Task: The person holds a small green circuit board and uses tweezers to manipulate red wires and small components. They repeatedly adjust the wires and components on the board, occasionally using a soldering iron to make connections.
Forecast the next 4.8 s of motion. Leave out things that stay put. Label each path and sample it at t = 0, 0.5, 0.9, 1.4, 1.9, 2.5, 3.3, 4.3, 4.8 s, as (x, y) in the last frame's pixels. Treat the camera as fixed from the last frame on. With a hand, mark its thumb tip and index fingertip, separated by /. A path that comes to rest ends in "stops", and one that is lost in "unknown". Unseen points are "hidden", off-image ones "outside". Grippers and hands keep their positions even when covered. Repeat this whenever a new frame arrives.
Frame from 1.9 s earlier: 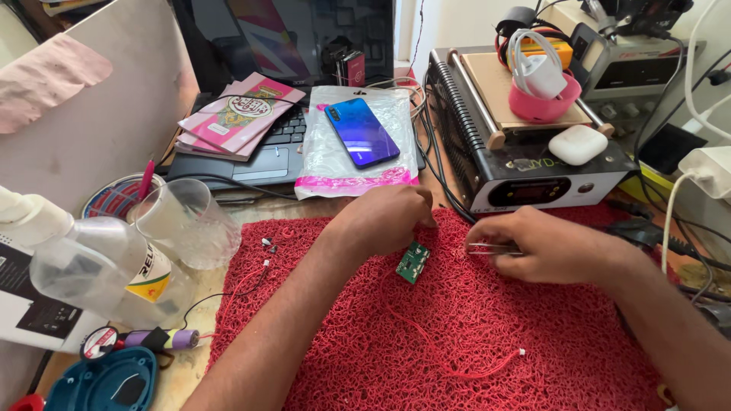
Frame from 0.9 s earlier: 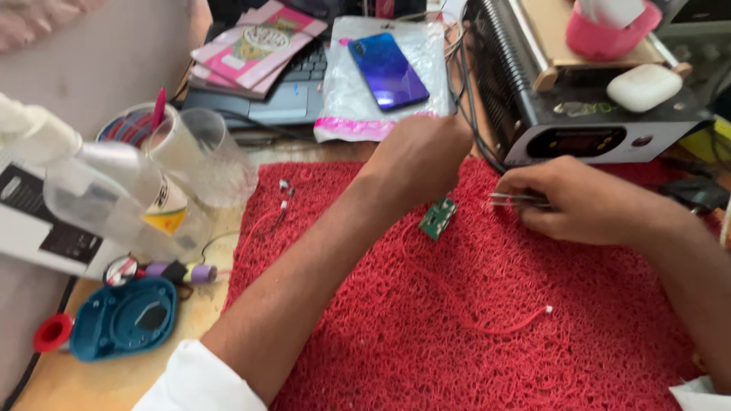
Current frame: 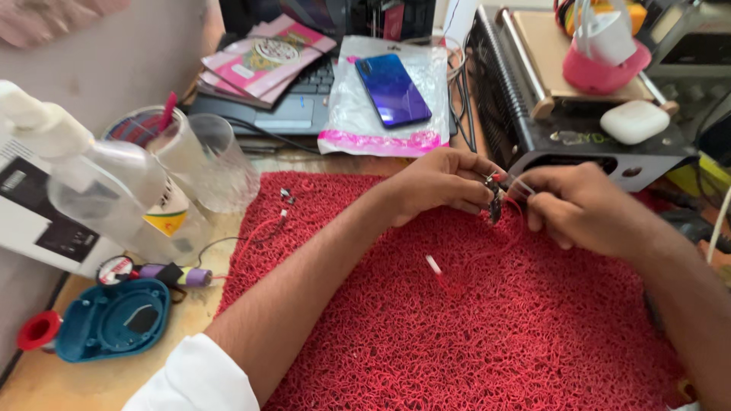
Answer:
green circuit board with red wires: (495, 200) (486, 200) (485, 197) (481, 197) (479, 198) (481, 202) (484, 200) (493, 169) (472, 168)
metal tweezers: (522, 190) (510, 189) (521, 187) (506, 188) (533, 187) (533, 189) (534, 185) (530, 191) (527, 191)
left hand: (491, 194)/(507, 177) (479, 190)/(498, 177) (471, 187)/(504, 173) (468, 189)/(503, 177) (466, 187)/(499, 179) (472, 192)/(501, 182) (482, 190)/(504, 182) (480, 175)/(497, 167) (468, 169)/(483, 165)
right hand: (528, 199)/(515, 199) (526, 196)/(513, 193) (520, 195)/(516, 177) (515, 197)/(510, 180) (514, 201)/(505, 176) (515, 200)/(511, 176) stops

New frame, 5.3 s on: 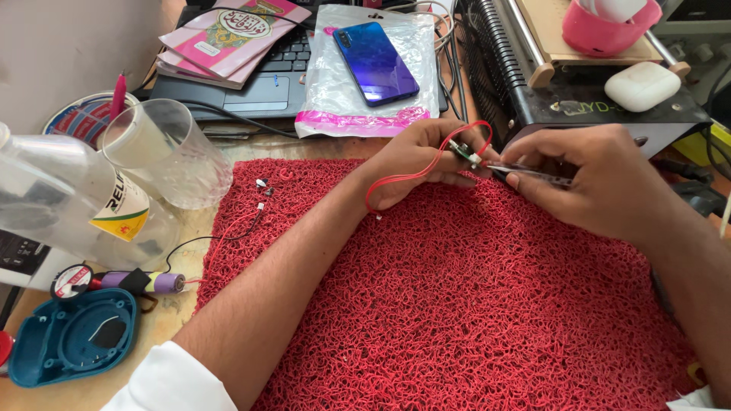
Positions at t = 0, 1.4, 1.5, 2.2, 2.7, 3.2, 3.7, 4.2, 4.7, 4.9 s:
green circuit board with red wires: (464, 153) (483, 162) (483, 161) (483, 158) (484, 163) (483, 161) (486, 164) (484, 151) (474, 163) (479, 164)
metal tweezers: (530, 174) (507, 162) (507, 161) (507, 160) (508, 162) (507, 163) (508, 167) (508, 154) (499, 165) (499, 163)
left hand: (470, 165)/(483, 151) (471, 158)/(482, 146) (471, 158)/(483, 145) (471, 157)/(480, 143) (475, 159)/(483, 146) (483, 166)/(484, 146) (482, 166)/(488, 147) (489, 163)/(489, 143) (474, 160)/(485, 147) (472, 162)/(482, 147)
right hand: (515, 181)/(507, 159) (509, 180)/(499, 164) (510, 179)/(506, 166) (520, 170)/(511, 159) (519, 171)/(511, 162) (517, 170)/(511, 165) (519, 173)/(513, 166) (515, 164)/(508, 156) (507, 176)/(502, 164) (504, 173)/(499, 160)

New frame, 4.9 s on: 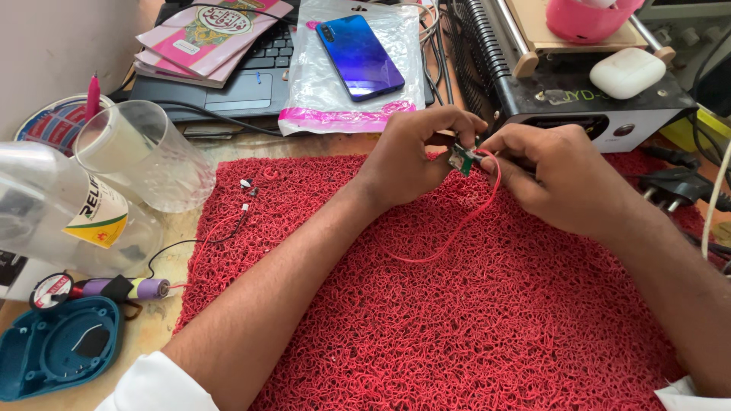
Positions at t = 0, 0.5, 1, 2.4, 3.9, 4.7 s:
metal tweezers: (482, 158) (485, 157) (488, 149) (497, 148) (499, 159) (503, 163)
left hand: (455, 157)/(464, 142) (461, 155)/(466, 138) (467, 154)/(466, 137) (481, 162)/(474, 137) (463, 160)/(474, 136) (463, 164)/(475, 138)
right hand: (487, 167)/(482, 154) (488, 164)/(487, 151) (496, 157)/(496, 148) (497, 156)/(496, 142) (500, 167)/(495, 155) (497, 169)/(491, 154)

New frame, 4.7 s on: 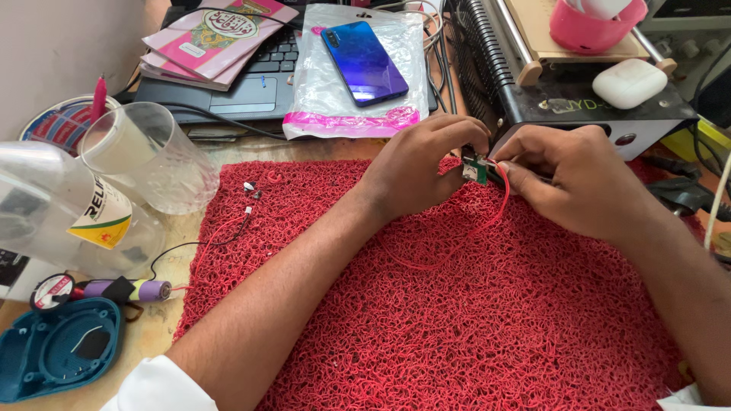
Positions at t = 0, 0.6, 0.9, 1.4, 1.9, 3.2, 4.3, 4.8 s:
green circuit board with red wires: (475, 169) (476, 160) (477, 157) (474, 153) (477, 149) (479, 159) (473, 165) (491, 163)
metal tweezers: (509, 169) (506, 161) (508, 159) (507, 158) (513, 158) hidden hidden (533, 178)
left hand: (469, 170)/(482, 144) (474, 171)/(482, 139) (482, 167)/(481, 142) (485, 167)/(482, 144) (494, 163)/(487, 147) (497, 182)/(490, 153) (494, 184)/(490, 162) (510, 182)/(502, 161)
right hand: (504, 175)/(498, 160) (505, 166)/(502, 151) (506, 163)/(503, 151) (503, 164)/(498, 151) (507, 162)/(501, 150) (502, 167)/(504, 159) (496, 164)/(494, 165) (511, 174)/(514, 162)

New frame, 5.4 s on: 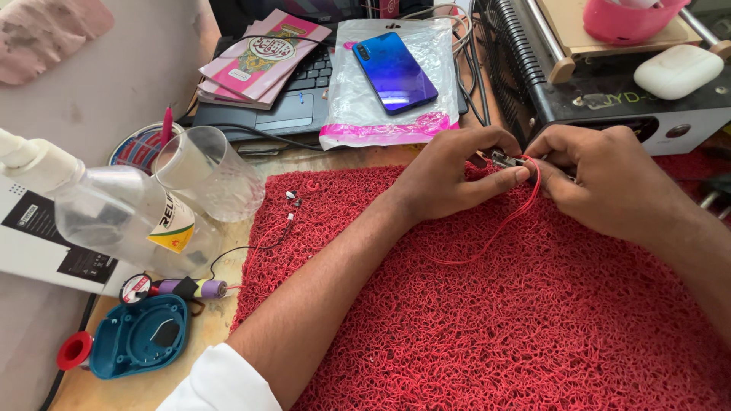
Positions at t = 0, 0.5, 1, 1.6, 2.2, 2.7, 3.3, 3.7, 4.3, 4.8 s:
metal tweezers: (553, 171) (543, 169) (537, 167) (530, 165) (527, 163) (530, 160) (529, 154) (529, 159) (525, 162) (524, 164)
left hand: (525, 175)/(517, 159) (518, 179)/(513, 156) (516, 181)/(509, 158) (519, 180)/(513, 154) (518, 180)/(511, 149) (516, 177)/(512, 142) (512, 167)/(512, 135) (515, 175)/(513, 138) (513, 190)/(511, 141) (512, 192)/(513, 140)
right hand: (534, 170)/(533, 158) (532, 168)/(528, 157) (527, 170)/(528, 162) (528, 169)/(525, 158) (528, 168)/(526, 155) (530, 163)/(526, 148) (529, 155)/(526, 143) (528, 161)/(527, 147) (524, 168)/(528, 157) (524, 173)/(526, 159)

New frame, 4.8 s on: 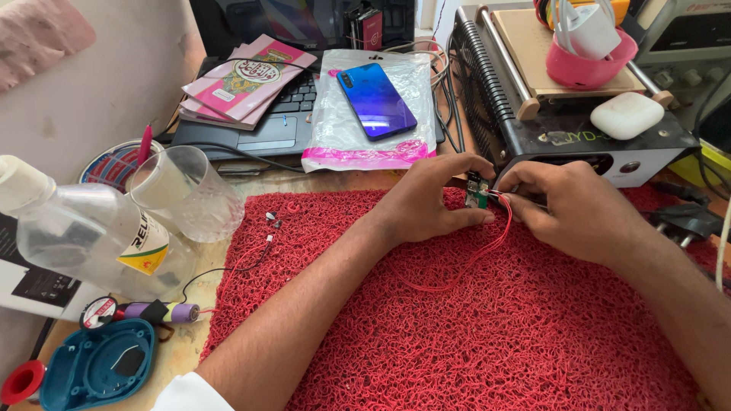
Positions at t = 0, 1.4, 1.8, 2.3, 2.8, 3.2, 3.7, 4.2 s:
green circuit board with red wires: (476, 191) (478, 194) (473, 198) (475, 205) (477, 202) stops

